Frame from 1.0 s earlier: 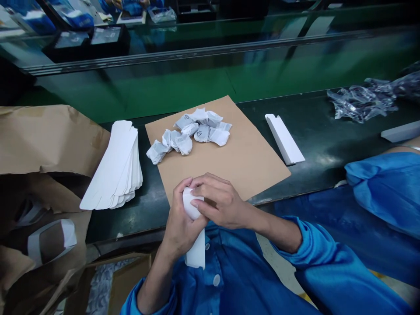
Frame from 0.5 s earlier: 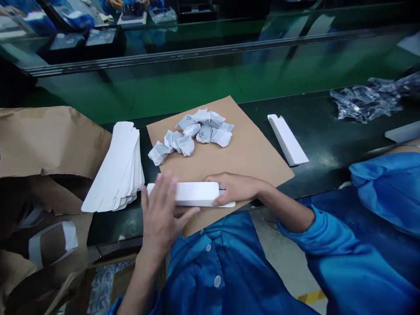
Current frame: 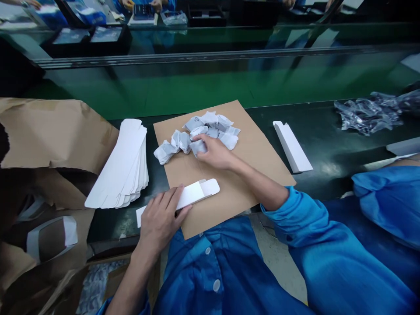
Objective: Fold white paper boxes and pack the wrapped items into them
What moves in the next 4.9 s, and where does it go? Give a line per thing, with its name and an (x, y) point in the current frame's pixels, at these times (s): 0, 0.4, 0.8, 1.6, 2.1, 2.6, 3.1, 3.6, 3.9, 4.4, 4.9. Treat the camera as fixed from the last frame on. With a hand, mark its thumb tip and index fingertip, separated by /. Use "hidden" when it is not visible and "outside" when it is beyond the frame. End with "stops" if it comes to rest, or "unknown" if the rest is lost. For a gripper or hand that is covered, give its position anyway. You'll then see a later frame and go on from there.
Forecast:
folded white paper box: (178, 200) (176, 201) (178, 199) (186, 203) (205, 195) (272, 158) (278, 156) (278, 156) (286, 147) (309, 143) (309, 143)
small grey wrapped item: (198, 147) (222, 166) (219, 187) (219, 188) hidden hidden hidden hidden hidden hidden hidden
small grey wrapped item: (164, 152) (164, 152) (164, 152) (164, 152) (164, 152) (162, 153) (225, 165) (228, 167) stops
flat white paper box blank: (115, 164) (115, 164) (115, 164) (115, 164) (115, 164) (115, 164) (122, 158) (164, 174) (176, 183) (175, 185) (204, 197)
left hand: (188, 204)/(181, 187) (185, 202)/(177, 185) (185, 204)/(181, 186) (197, 209)/(193, 188) (212, 199)/(202, 174) (171, 159)/(155, 136) (124, 174)/(101, 157) (191, 200)/(183, 195) (191, 202)/(182, 195) (179, 196)/(176, 186) (208, 213)/(204, 195)
right hand: (198, 155)/(193, 142) (225, 165)/(224, 151) (227, 191)/(218, 175) (222, 196)/(214, 195) (231, 183)/(220, 170) (267, 134)/(260, 131) (228, 169)/(219, 158) (189, 187)/(191, 152) (268, 162)/(265, 149) (263, 164)/(265, 151) (222, 193)/(210, 177)

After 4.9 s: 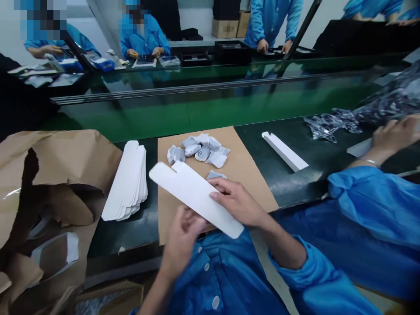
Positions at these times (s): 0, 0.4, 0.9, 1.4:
flat white paper box blank: (196, 198) (201, 204) (207, 205) (183, 188)
left hand: (200, 212)/(197, 199) (171, 202)/(169, 196) (182, 213)/(187, 207) (166, 216)/(121, 192)
right hand: (210, 193)/(200, 181) (200, 220)/(192, 186) (204, 218)/(190, 200) (209, 204)/(203, 184)

